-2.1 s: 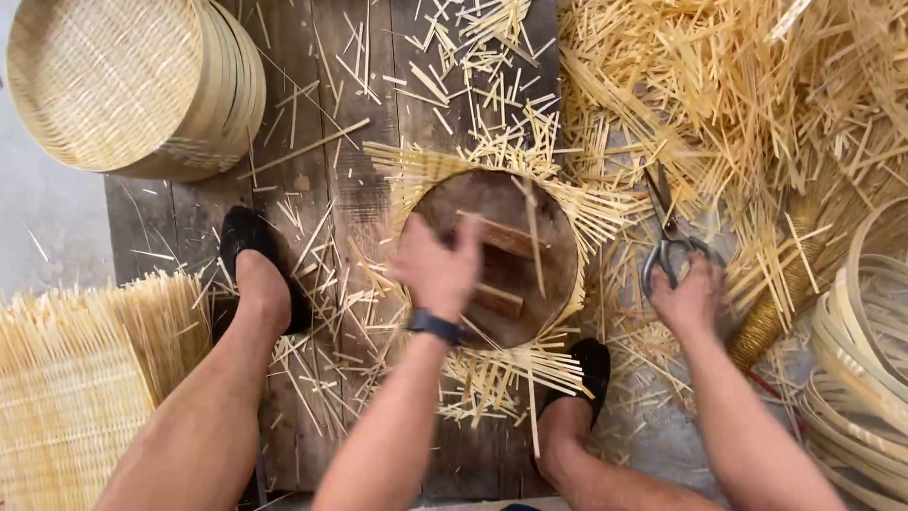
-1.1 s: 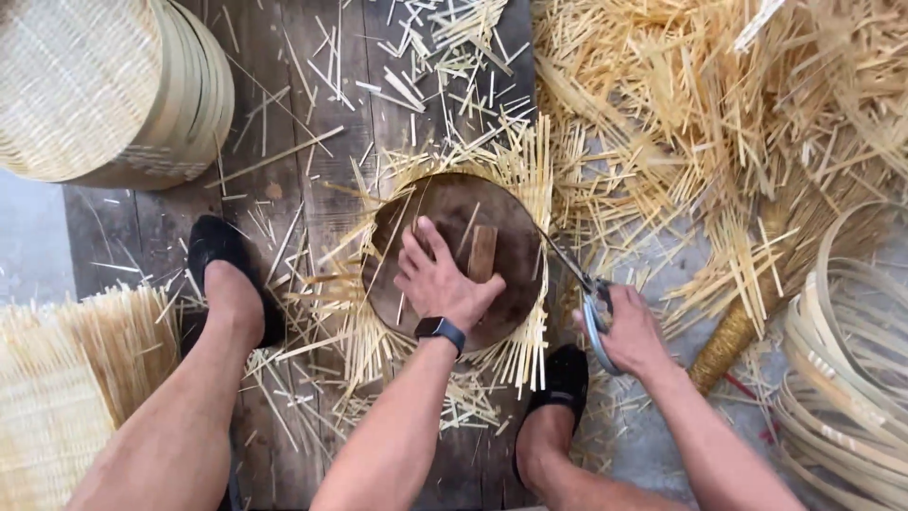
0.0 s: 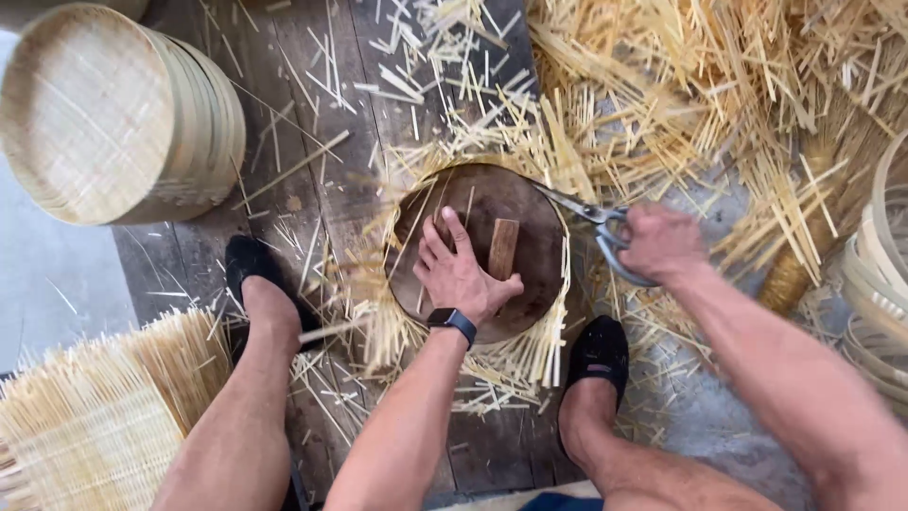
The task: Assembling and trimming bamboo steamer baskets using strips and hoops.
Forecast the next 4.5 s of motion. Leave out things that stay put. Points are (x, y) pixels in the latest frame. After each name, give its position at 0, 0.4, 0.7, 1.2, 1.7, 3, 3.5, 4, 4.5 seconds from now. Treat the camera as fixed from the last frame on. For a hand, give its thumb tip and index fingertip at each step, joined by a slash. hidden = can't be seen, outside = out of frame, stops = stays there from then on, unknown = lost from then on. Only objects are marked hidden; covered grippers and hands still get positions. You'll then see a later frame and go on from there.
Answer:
large metal scissors: (599, 216) (580, 215) (569, 202) (580, 215) (573, 210) (588, 230) (578, 224) (573, 219) (570, 216)
round wooden mold with two handles: (477, 253) (481, 263) (483, 264) (472, 267) (479, 266) (473, 272) (475, 279) (468, 274) (464, 273)
round woven bamboo basket: (477, 254) (481, 263) (483, 264) (472, 267) (479, 266) (473, 272) (475, 279) (468, 274) (464, 273)
left hand: (516, 281)/(438, 211) (512, 293)/(450, 208) (505, 312)/(473, 212) (534, 269)/(460, 213) (530, 293)/(490, 218) (526, 271)/(446, 214) (528, 301)/(479, 215) (510, 316)/(490, 223) (492, 308)/(487, 231)
right hand: (613, 237)/(640, 241) (603, 223)/(630, 213) (584, 224)/(625, 200) (586, 238)/(630, 211) (584, 235)/(625, 216) (613, 232)/(622, 222) (610, 230)/(612, 219) (604, 235)/(615, 224) (599, 232)/(611, 218)

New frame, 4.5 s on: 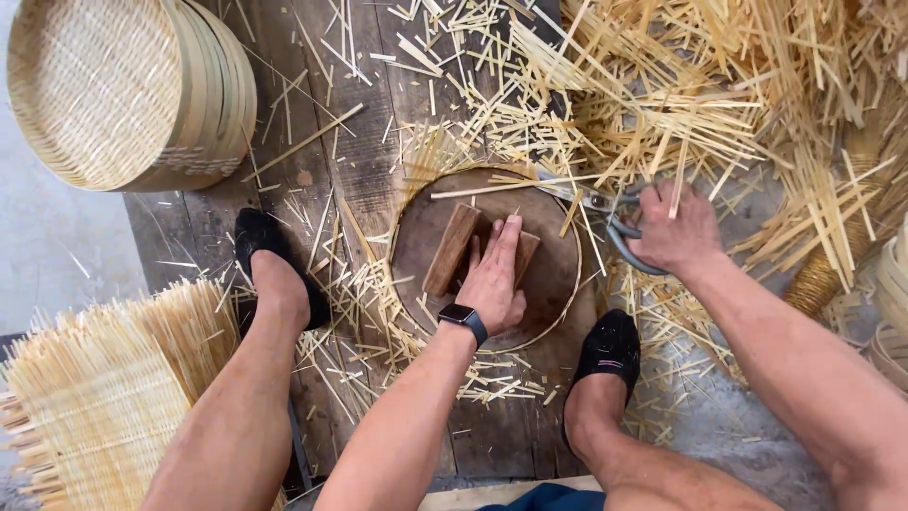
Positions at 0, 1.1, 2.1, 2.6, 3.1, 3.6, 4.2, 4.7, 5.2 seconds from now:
large metal scissors: (599, 202) (594, 189) (585, 191) (582, 195) (584, 195) (594, 203) (596, 213) (603, 186) (710, 314)
left hand: (513, 295)/(510, 215) (499, 302)/(533, 254) (533, 241)/(446, 231) (548, 245)/(451, 225) (541, 275)/(465, 220) (535, 295)/(475, 222) (539, 295)/(474, 221) (538, 299)/(474, 223) (537, 303)/(472, 227)
right hand: (630, 219)/(643, 205) (611, 204)/(644, 192) (595, 211)/(644, 189) (609, 216)/(643, 182) (597, 220)/(632, 183) (603, 228)/(651, 188) (629, 232)/(645, 221) (624, 205)/(652, 217) (712, 336)/(737, 328)

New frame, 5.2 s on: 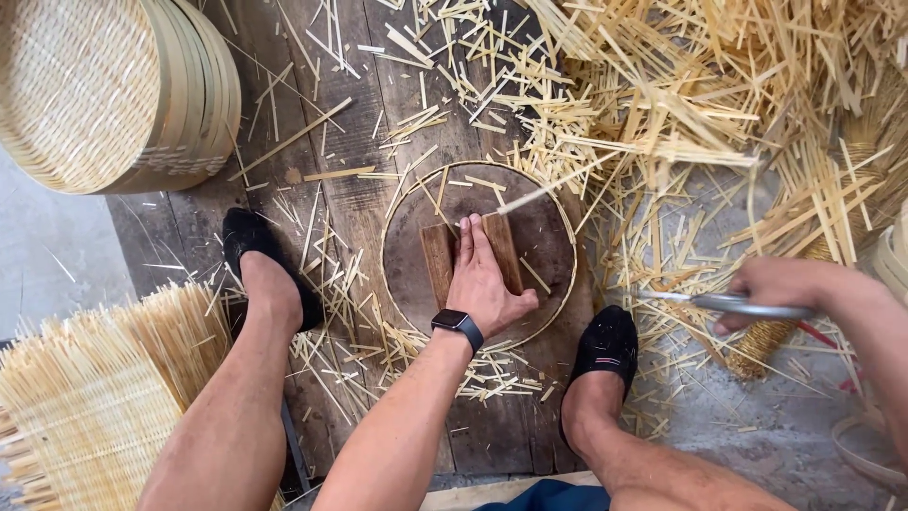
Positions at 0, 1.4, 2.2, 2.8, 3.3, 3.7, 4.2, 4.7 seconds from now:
large metal scissors: (709, 301) (677, 203) stops
round wooden mold with two handles: (480, 257) (480, 257) (486, 251) (486, 257) (492, 255) (502, 229) stops
round woven bamboo basket: (480, 257) (481, 258) (485, 252) (485, 258) (492, 255) (502, 228) stops
left hand: (535, 294)/(467, 218) (522, 269)/(473, 229) (565, 195)/(551, 184) (436, 185)/(430, 177) (400, 268)/(397, 272) (419, 274)/(416, 283) (458, 303)/(448, 306) (451, 296)/(430, 293)
right hand: (712, 322)/(736, 314) (672, 244)/(696, 246) (575, 257)/(584, 254) (567, 285)/(581, 279) (572, 284)/(585, 279) (592, 250)/(602, 241) (589, 261)/(599, 257) (589, 263)/(611, 239)

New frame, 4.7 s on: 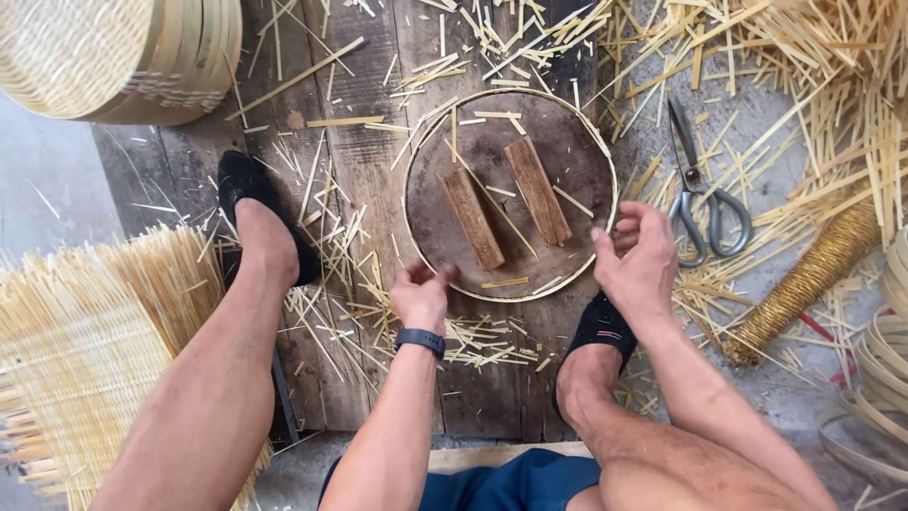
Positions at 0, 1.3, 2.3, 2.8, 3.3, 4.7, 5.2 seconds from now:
round wooden mold with two handles: (511, 196) (601, 254) (562, 272) (547, 279) (533, 194) (551, 180) (554, 175)
round woven bamboo basket: (511, 196) (467, 158) (520, 194) (518, 191) (420, 113) outside (15, 41)
left hand: (447, 267)/(426, 263) (381, 150)/(381, 115) (408, 105)/(415, 115) (596, 286)/(607, 246) (383, 231)/(407, 210) (126, 99)/(124, 75) (146, 229)/(66, 189)
right hand: (594, 243)/(620, 219) (623, 274)/(609, 226) (591, 291)/(592, 303) (588, 291)/(599, 291) (588, 278)/(595, 284) (603, 275)/(609, 271) (607, 271)/(613, 270)

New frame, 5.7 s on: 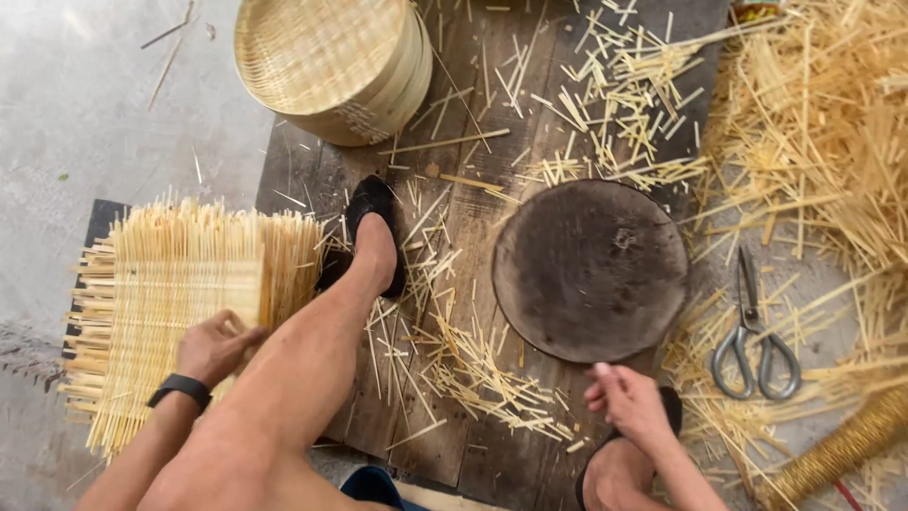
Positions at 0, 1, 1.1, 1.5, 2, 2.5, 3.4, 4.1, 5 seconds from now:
square woven bamboo mat: (173, 324) (584, 274) (582, 277) (587, 277) (590, 279) (604, 275) (599, 278) (609, 274) (609, 274)
thin bamboo hoop: hidden hidden hidden hidden hidden hidden outside (700, 293) (650, 306)
left hand: (258, 332)/(235, 343) (544, 377)/(568, 352) (521, 294)/(506, 257) (486, 266)/(471, 251) (494, 270)/(471, 255) (542, 346)/(601, 313) (578, 378)/(601, 296) (540, 189)/(554, 209) (552, 176)/(528, 214)
right hand: (613, 366)/(609, 385) (665, 326)/(666, 321) (672, 325)/(672, 316) (673, 323)/(676, 307) (680, 326)/(685, 310) (695, 328)/(702, 315) outside outside/(896, 218) (850, 272)/(815, 250)

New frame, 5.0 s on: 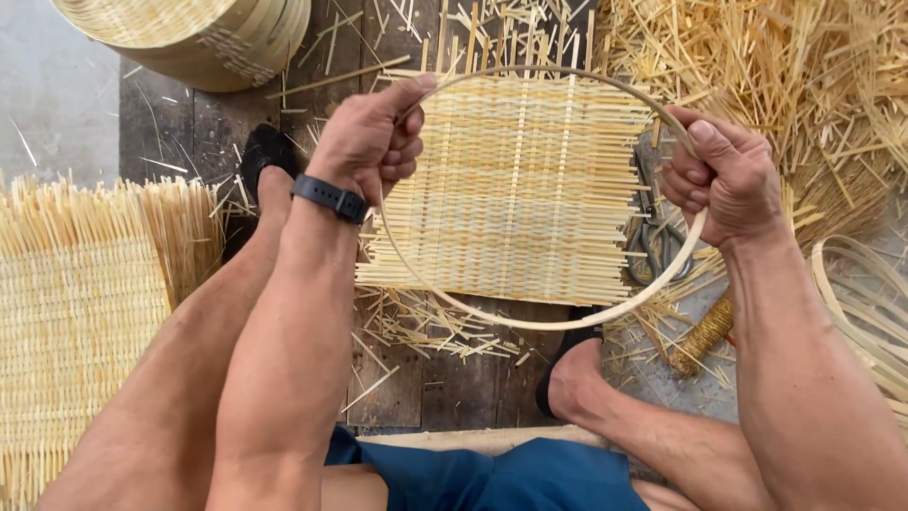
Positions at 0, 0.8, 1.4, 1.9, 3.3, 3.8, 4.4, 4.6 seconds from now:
thin bamboo hoop: (542, 196) (539, 149) (514, 141) (493, 190) (494, 199) (491, 197) (504, 189) (507, 189)
left hand: (424, 72)/(408, 121) (384, 117)/(412, 154) (361, 142)/(390, 155) (395, 195)/(384, 193) (402, 200)/(393, 198) (418, 161)/(394, 149) (494, 98)/(487, 103) (493, 97)/(488, 98)
right hand: (699, 126)/(671, 114) (691, 131)/(655, 138) (631, 150)/(640, 140) (585, 190)/(591, 167) (585, 201)/(594, 196) (497, 242)/(530, 173) (464, 296)/(465, 224) (465, 289)/(467, 223)

